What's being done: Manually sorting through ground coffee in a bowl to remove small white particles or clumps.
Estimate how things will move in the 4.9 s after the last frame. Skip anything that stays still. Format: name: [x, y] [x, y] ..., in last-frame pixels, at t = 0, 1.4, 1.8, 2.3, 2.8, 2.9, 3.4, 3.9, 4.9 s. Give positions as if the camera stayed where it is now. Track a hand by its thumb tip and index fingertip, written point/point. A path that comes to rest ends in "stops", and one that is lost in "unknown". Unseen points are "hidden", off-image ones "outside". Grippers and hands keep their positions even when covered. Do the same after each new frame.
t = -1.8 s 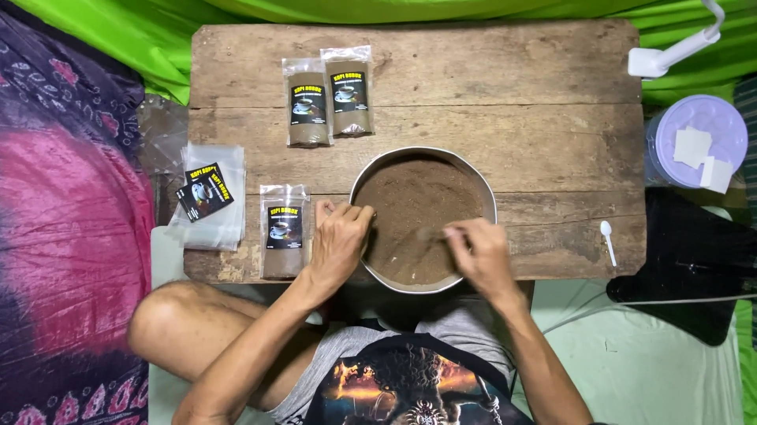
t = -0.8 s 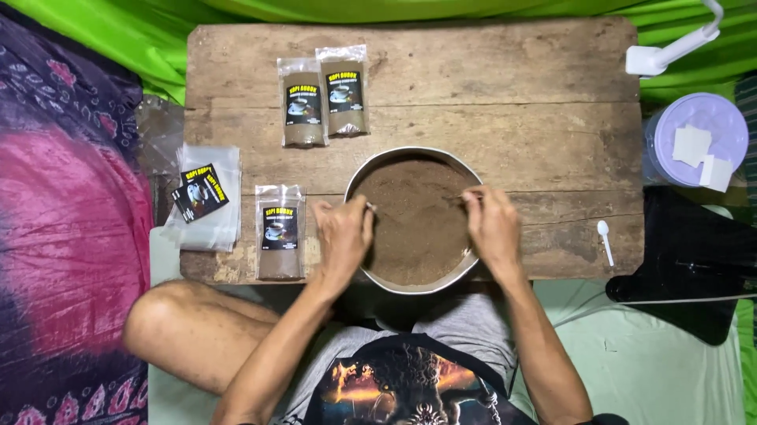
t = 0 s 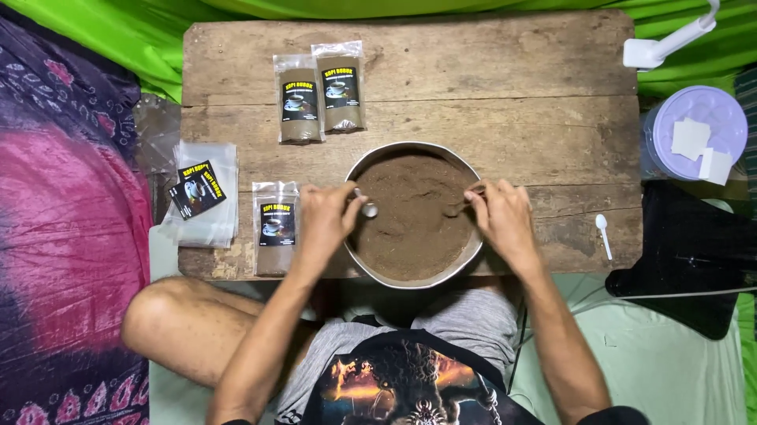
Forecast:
small metal spoon: [365, 205] [392, 238] [375, 179] [397, 237] [376, 229] [399, 235] [388, 198] [395, 239] [375, 200]
small metal spoon: [459, 205] [421, 236] [450, 173] [424, 239] [439, 220] [423, 230] [422, 199] [423, 240] [447, 194]
left hand: [367, 204]/[362, 196] [391, 242]/[386, 243] [374, 186]/[372, 184] [397, 244]/[391, 247] [376, 237]/[376, 237] [395, 244]/[393, 243] [387, 207]/[382, 210] [395, 245]/[389, 248] [378, 206]/[373, 206]
right hand: [466, 201]/[472, 199] [424, 233]/[426, 229] [454, 177]/[457, 175] [429, 239]/[432, 238] [438, 221]/[439, 219] [427, 228]/[426, 227] [426, 199]/[428, 197] [422, 242]/[425, 242] [447, 193]/[448, 189]

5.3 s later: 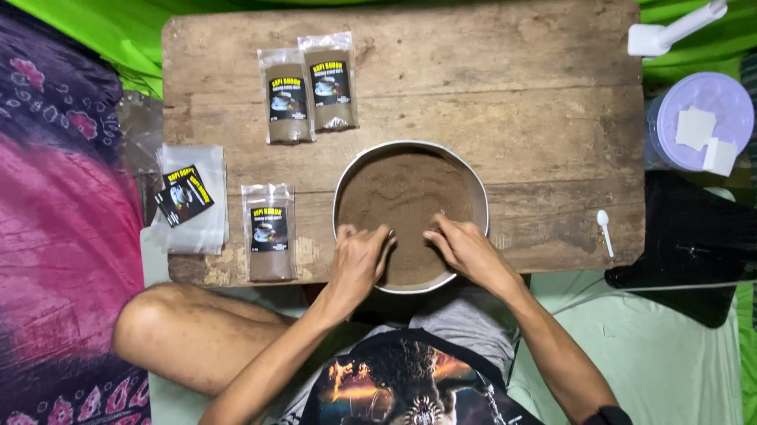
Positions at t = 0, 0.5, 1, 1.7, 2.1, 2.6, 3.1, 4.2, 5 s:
small metal spoon: [392, 236] [409, 164] [388, 245] [361, 215] [389, 227] [370, 221] [380, 247] [386, 238] [410, 210]
small metal spoon: [431, 234] [436, 168] [420, 244] [454, 208] [413, 230] [419, 203] [434, 235] [443, 234] [448, 214]
left hand: [390, 243]/[388, 243] [405, 169]/[402, 167] [388, 247]/[381, 251] [365, 223]/[359, 220] [385, 238]/[381, 236] [358, 232]/[367, 230] [374, 255]/[373, 254] [390, 245]/[383, 245] [410, 220]/[403, 219]
right hand: [431, 234]/[434, 234] [443, 169]/[444, 164] [422, 243]/[425, 241] [452, 207]/[455, 206] [413, 232]/[413, 229] [414, 207]/[414, 202] [430, 239]/[433, 237] [444, 236]/[449, 231] [446, 209]/[452, 204]

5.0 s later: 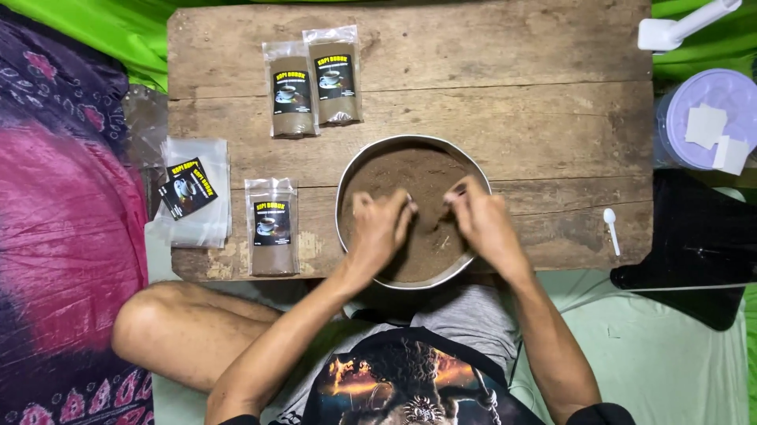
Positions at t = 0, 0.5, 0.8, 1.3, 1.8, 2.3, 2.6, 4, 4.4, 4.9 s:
small metal spoon: [410, 201] [382, 216] [404, 203] [403, 227] [414, 214] [391, 200] [386, 210] [393, 233] [378, 201] [379, 223]
small metal spoon: [450, 205] [458, 205] [451, 219] [431, 232] [436, 215] [462, 184] [457, 200] [441, 236] [446, 218] [422, 230]
left hand: [410, 210]/[404, 210] [388, 223]/[380, 224] [403, 204]/[396, 201] [405, 235]/[399, 233] [416, 220]/[409, 217] [395, 203]/[387, 204] [390, 224]/[385, 221] [384, 244]/[385, 235] [379, 211]/[376, 207] [380, 229]/[374, 231]
right hand: [447, 200]/[453, 195] [459, 190]/[459, 227] [450, 208]/[454, 200] [437, 231]/[439, 225] [442, 219]/[445, 210] [458, 186]/[461, 182] [449, 205]/[454, 196] [442, 239]/[449, 231] [447, 208]/[453, 208] [415, 239]/[424, 235]

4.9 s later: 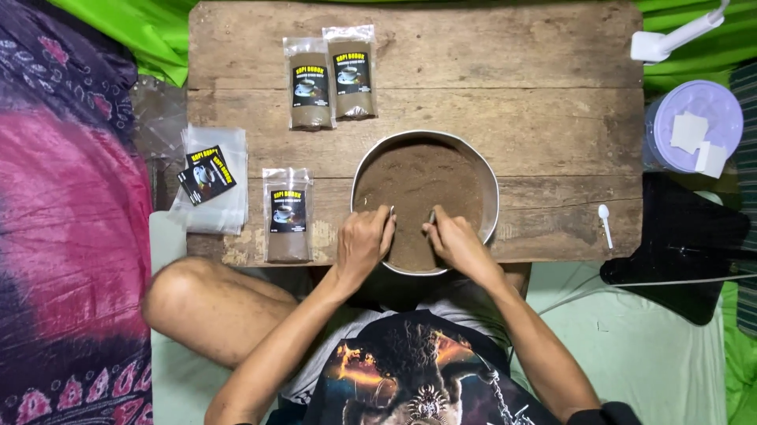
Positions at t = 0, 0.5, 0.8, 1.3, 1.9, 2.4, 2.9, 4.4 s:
small metal spoon: [392, 211] [390, 213] [394, 216] [396, 215] [383, 221] [383, 226] [387, 221] [395, 254]
small metal spoon: [431, 220] [469, 211] [424, 231] [428, 210] [418, 229] [421, 239] [421, 227] [423, 236]
left hand: [392, 217]/[386, 219] [393, 216]/[391, 213] [396, 219]/[394, 215] [396, 223]/[398, 220] [382, 224]/[384, 222] [377, 230]/[379, 224] [381, 222]/[381, 218] [384, 250]/[388, 248]
right hand: [425, 228]/[432, 225] [470, 204]/[468, 221] [427, 233]/[432, 230] [441, 227]/[438, 221] [432, 252]/[424, 243] [432, 256]/[427, 247] [436, 234]/[433, 231] [444, 244]/[444, 241]

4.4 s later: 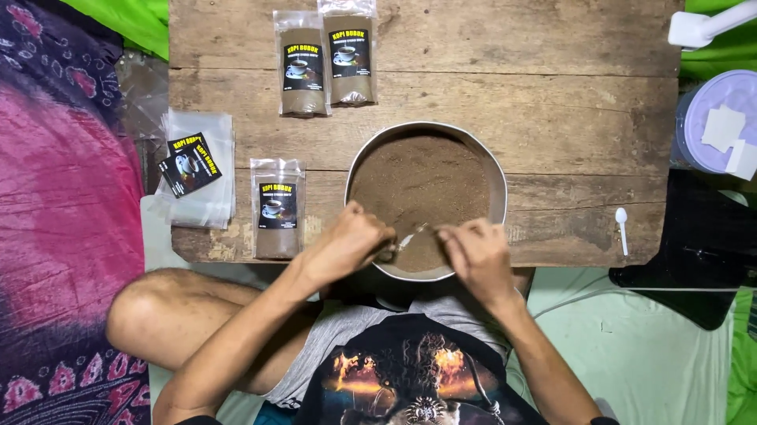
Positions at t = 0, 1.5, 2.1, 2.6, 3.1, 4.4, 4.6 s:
small metal spoon: [392, 248] [399, 227] [405, 255] [386, 212] [395, 201] [387, 194] [392, 211]
small metal spoon: [422, 230] [429, 273] [458, 234] [449, 209] [429, 204] [445, 198] [417, 206]
left hand: [381, 243]/[384, 242] [395, 236]/[397, 233] [405, 249]/[405, 248] [387, 213]/[387, 209] [389, 207]/[391, 202] [387, 200]/[386, 198] [389, 211]/[385, 212]
right hand: [444, 240]/[445, 237] [444, 272]/[444, 271] [472, 239]/[470, 239] [460, 211]/[459, 208] [449, 204]/[449, 203] [457, 201]/[457, 198] [432, 202]/[433, 201]

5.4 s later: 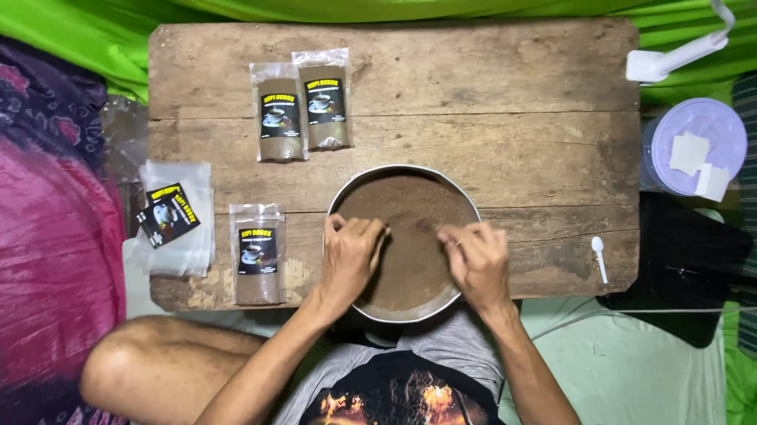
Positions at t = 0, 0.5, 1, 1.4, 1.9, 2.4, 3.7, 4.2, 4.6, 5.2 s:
small metal spoon: [387, 229] [383, 222] [364, 234] [377, 248] [379, 255] [383, 257] [362, 228] [391, 256] [368, 230] [380, 253]
small metal spoon: [441, 236] [447, 221] [414, 236] [423, 226] [421, 258] [443, 235] [397, 280] [432, 258] [418, 243] [414, 255]
left hand: [388, 233]/[387, 231] [377, 233]/[379, 227] [363, 240]/[364, 233] [371, 257]/[376, 250] [377, 259]/[377, 254] [381, 259]/[380, 256] [364, 238]/[364, 236] [388, 265]/[387, 261] [368, 239]/[368, 235] [376, 255]/[378, 250]
right hand: [448, 234]/[442, 231] [449, 233]/[442, 228] [428, 240]/[420, 237] [440, 246]/[434, 242] [442, 262]/[435, 260] [454, 244]/[449, 242] [414, 278]/[413, 279] [447, 262]/[448, 264] [435, 249]/[431, 248] [433, 252]/[432, 252]

